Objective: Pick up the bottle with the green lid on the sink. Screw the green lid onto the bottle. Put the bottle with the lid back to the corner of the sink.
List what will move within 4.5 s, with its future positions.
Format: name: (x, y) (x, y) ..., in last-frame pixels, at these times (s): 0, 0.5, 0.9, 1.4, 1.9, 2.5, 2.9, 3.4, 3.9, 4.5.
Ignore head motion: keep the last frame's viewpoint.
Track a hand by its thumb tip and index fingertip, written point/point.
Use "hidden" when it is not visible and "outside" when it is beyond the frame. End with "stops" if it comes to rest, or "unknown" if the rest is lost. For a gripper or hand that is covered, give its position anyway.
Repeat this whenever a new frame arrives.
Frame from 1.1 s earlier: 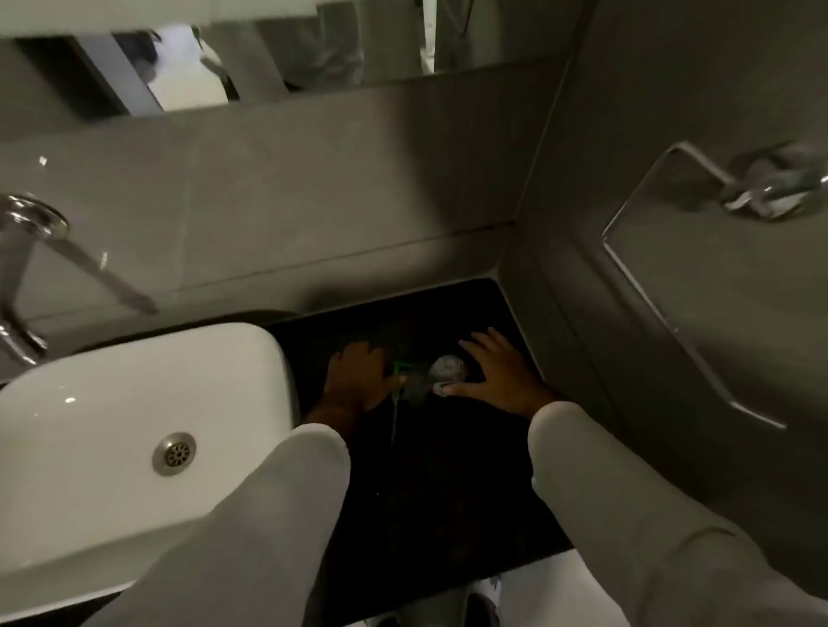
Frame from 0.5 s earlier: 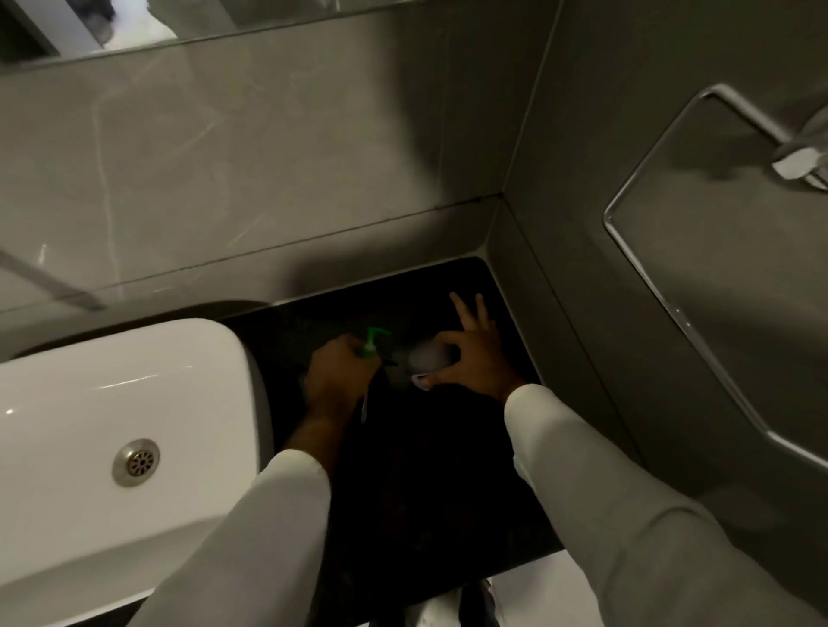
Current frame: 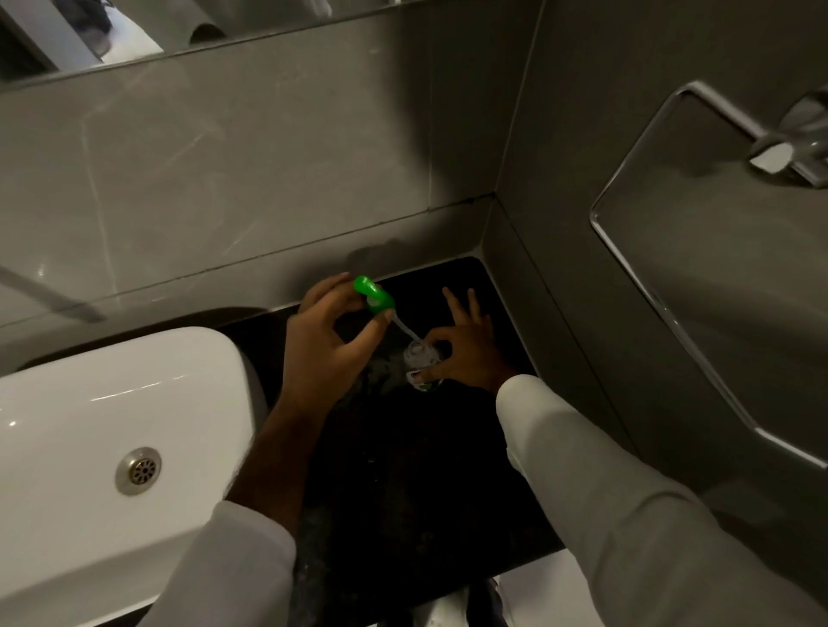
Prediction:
green pump lid with tube: (375, 296) (402, 324) (422, 339) (422, 341) (419, 341) (423, 348) (414, 348) (416, 344) (421, 353) (417, 340)
left hand: (386, 316)/(375, 292) (409, 341)/(400, 324) (425, 361)/(424, 339) (426, 351)/(424, 342) (426, 355)/(428, 340) (433, 363)/(428, 347) (430, 359)/(418, 346) (432, 358)/(414, 342) (432, 367)/(432, 344) (444, 356)/(414, 332)

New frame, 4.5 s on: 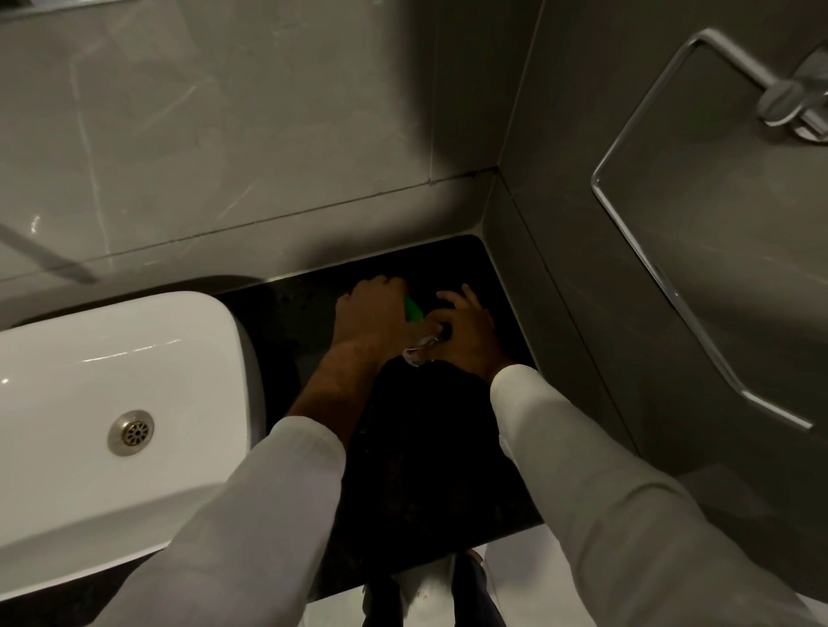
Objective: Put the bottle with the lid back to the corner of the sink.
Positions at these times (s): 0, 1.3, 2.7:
left hand: (439, 329)/(409, 305) (420, 333)/(418, 316) (432, 328)/(423, 321)

